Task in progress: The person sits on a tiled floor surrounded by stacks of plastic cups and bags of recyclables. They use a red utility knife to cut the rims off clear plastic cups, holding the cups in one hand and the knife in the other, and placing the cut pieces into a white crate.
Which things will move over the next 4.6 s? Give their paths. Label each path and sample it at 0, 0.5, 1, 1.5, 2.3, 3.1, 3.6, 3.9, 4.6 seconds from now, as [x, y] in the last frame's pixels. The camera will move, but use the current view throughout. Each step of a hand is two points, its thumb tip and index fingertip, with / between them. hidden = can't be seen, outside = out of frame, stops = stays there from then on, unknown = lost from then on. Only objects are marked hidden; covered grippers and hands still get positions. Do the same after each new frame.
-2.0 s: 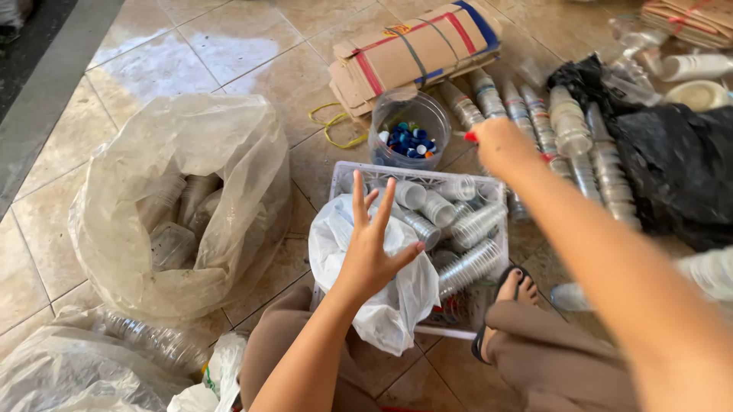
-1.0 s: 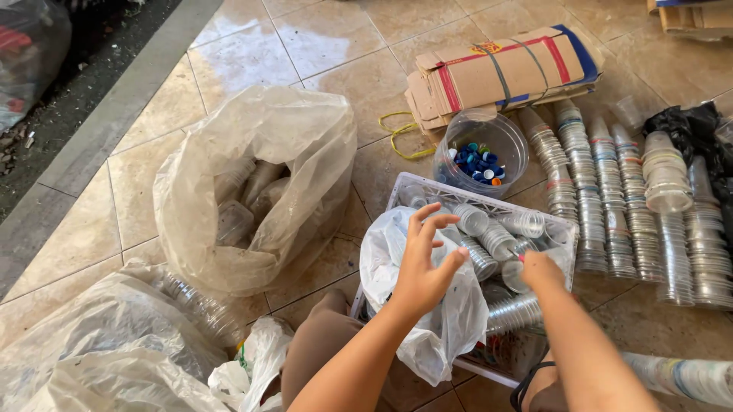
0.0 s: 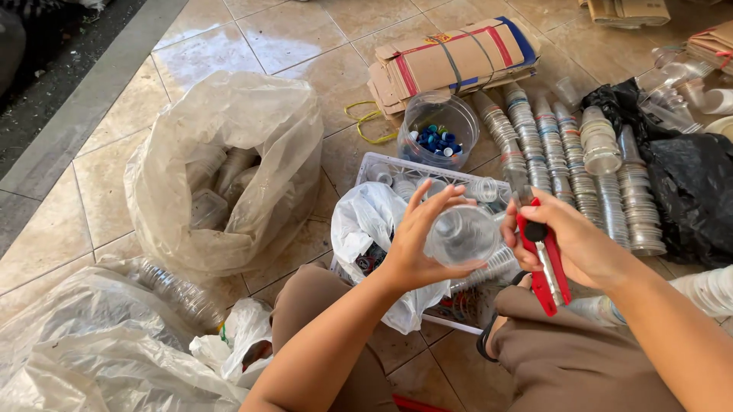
red utility knife: [539, 250] [501, 245] [504, 253] [501, 258] [501, 259] [500, 263] [506, 263] [511, 266] [502, 258]
clear plastic cup: [463, 237] [444, 221] [458, 223] [457, 228] [460, 231] [458, 228] [462, 231] [455, 233] [455, 231]
left hand: [480, 261]/[455, 188] [449, 208]/[439, 180] [460, 202]/[453, 189] [456, 195]/[459, 197] [444, 194]/[449, 201] [450, 190]/[446, 198] [444, 196]/[451, 203] [442, 195]/[439, 193] [450, 198]/[439, 180]
right hand: [527, 211]/[514, 211] [494, 200]/[487, 226] [482, 203]/[484, 233] [484, 205]/[479, 225] [482, 208]/[478, 230] [477, 210]/[472, 230] [485, 208]/[476, 226] stops

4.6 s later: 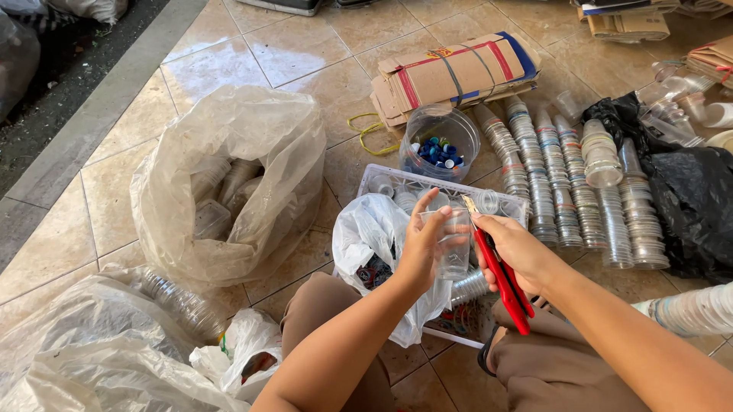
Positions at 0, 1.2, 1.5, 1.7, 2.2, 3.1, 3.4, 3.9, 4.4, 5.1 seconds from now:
left hand: [445, 208]/[435, 190] [427, 196]/[439, 184] [429, 198]/[442, 190] [431, 198]/[444, 192] [445, 203]/[448, 200] [457, 207]/[442, 203] [440, 199]/[438, 198] [444, 202]/[437, 197] [443, 197]/[440, 194] [443, 197]/[442, 189]

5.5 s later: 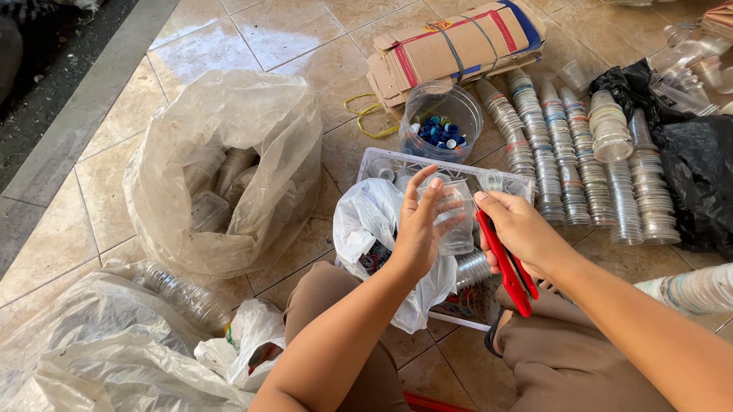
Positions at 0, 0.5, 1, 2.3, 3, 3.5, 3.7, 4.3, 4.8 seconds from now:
red utility knife: [499, 252] [498, 251] [502, 249] [498, 252] [527, 199] [508, 250] [496, 248] [482, 245] [481, 247]
clear plastic cup: [452, 219] [450, 220] [449, 222] [444, 223] [430, 210] stops
left hand: [436, 179]/[434, 167] [448, 185]/[437, 166] [444, 184]/[418, 160] [443, 185]/[432, 178] [424, 186]/[414, 165] [458, 219]/[404, 156] [459, 230]/[412, 169] [458, 228]/[408, 166] [452, 219]/[415, 174]
right hand: [481, 196]/[470, 216] [481, 196]/[471, 216] [486, 195]/[474, 211] [474, 198]/[463, 210] [538, 173]/[552, 161] [486, 211]/[473, 220] [485, 206]/[471, 211] [483, 212]/[465, 216] [477, 210]/[461, 216]

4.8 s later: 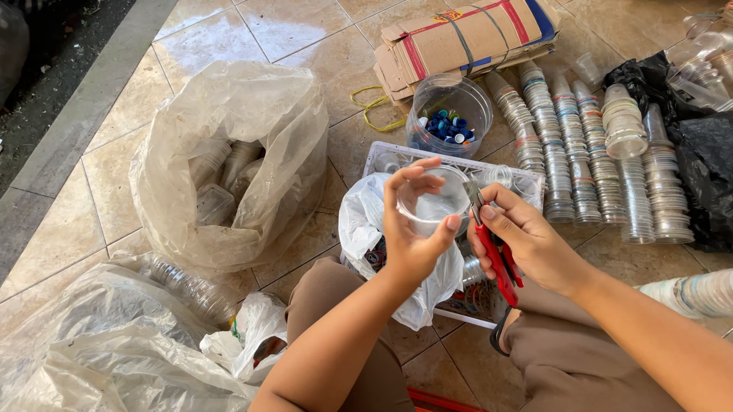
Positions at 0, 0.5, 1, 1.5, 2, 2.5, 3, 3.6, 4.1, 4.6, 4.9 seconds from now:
red utility knife: [490, 244] [496, 244] [508, 252] [503, 250] [493, 251] [491, 250] [488, 253] [484, 250] [481, 250] [503, 259] [521, 279]
clear plastic cup: [435, 201] [436, 204] [424, 196] [428, 200] [430, 202] [434, 205] [434, 207] [435, 210] [432, 212] [421, 205] [421, 210]
left hand: [461, 216]/[423, 169] [452, 207]/[417, 162] [454, 210]/[410, 148] [455, 210]/[415, 152] [447, 198]/[421, 161] [452, 196]/[426, 165] [447, 194]/[421, 166] [448, 191]/[420, 162] [442, 187]/[414, 160] [447, 202]/[420, 157] [441, 227]/[427, 156]
right hand: [487, 207]/[470, 213] [490, 196]/[475, 203] [491, 211]/[476, 215] [489, 208]/[475, 213] [485, 203]/[471, 208] [483, 201]/[472, 207] [479, 199]/[471, 208] [477, 198]/[468, 208] [472, 198]/[465, 209] [479, 213]/[472, 225] [483, 235]/[471, 244]

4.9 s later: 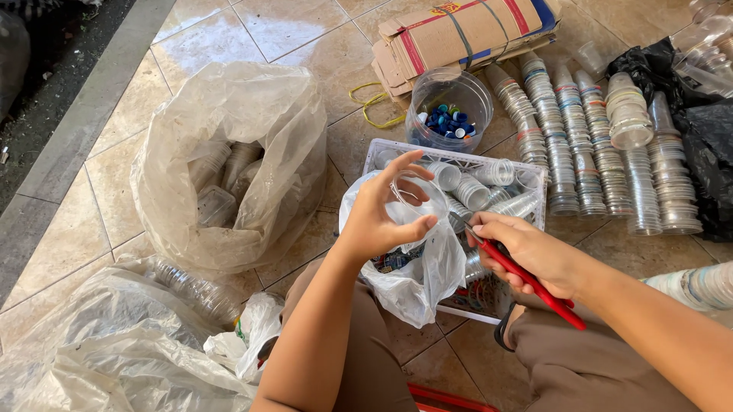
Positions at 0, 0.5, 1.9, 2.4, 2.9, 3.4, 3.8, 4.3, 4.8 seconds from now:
red utility knife: [521, 274] [512, 272] [497, 258] [494, 254] [491, 252] stops
clear plastic cup: [417, 207] [413, 209] [425, 205] [427, 203] [432, 210] [439, 213] stops
left hand: [438, 223]/[422, 153] [433, 225]/[421, 156] [448, 192]/[422, 155] [448, 187]/[420, 155] [452, 191]/[424, 160] [457, 189]/[426, 165] [455, 192]/[426, 166] [435, 186]/[421, 164] [438, 186]/[417, 164]
right hand: [481, 230]/[469, 239] [479, 233]/[462, 237] [476, 206]/[470, 215] [477, 202]/[469, 212] [478, 198]/[469, 209] [477, 196]/[467, 206] [479, 193]/[473, 202] stops

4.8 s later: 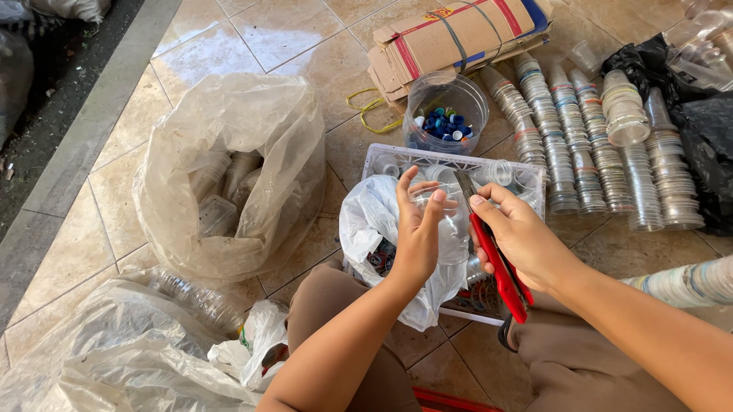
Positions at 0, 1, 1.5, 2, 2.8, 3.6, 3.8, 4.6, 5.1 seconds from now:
red utility knife: [490, 252] [489, 252] [484, 255] [481, 255] [484, 252] [496, 228] [489, 224] [477, 237] [479, 241]
clear plastic cup: [441, 222] [440, 223] [436, 220] [433, 221] [434, 225] [428, 232] [423, 235] [403, 240] [402, 250]
left hand: [436, 192]/[414, 170] [441, 192]/[414, 168] [437, 189]/[403, 165] [431, 191]/[401, 167] [426, 189]/[404, 164] [399, 187]/[413, 166] [392, 184]/[435, 175] [379, 191]/[421, 173] [390, 197]/[441, 177]
right hand: [475, 197]/[469, 206] [475, 199]/[467, 212] [470, 203]/[462, 215] [466, 206]/[458, 218] [468, 195]/[462, 208] [466, 201]/[465, 182] [459, 220]/[454, 182] [447, 238]/[433, 204] [448, 247]/[450, 235]

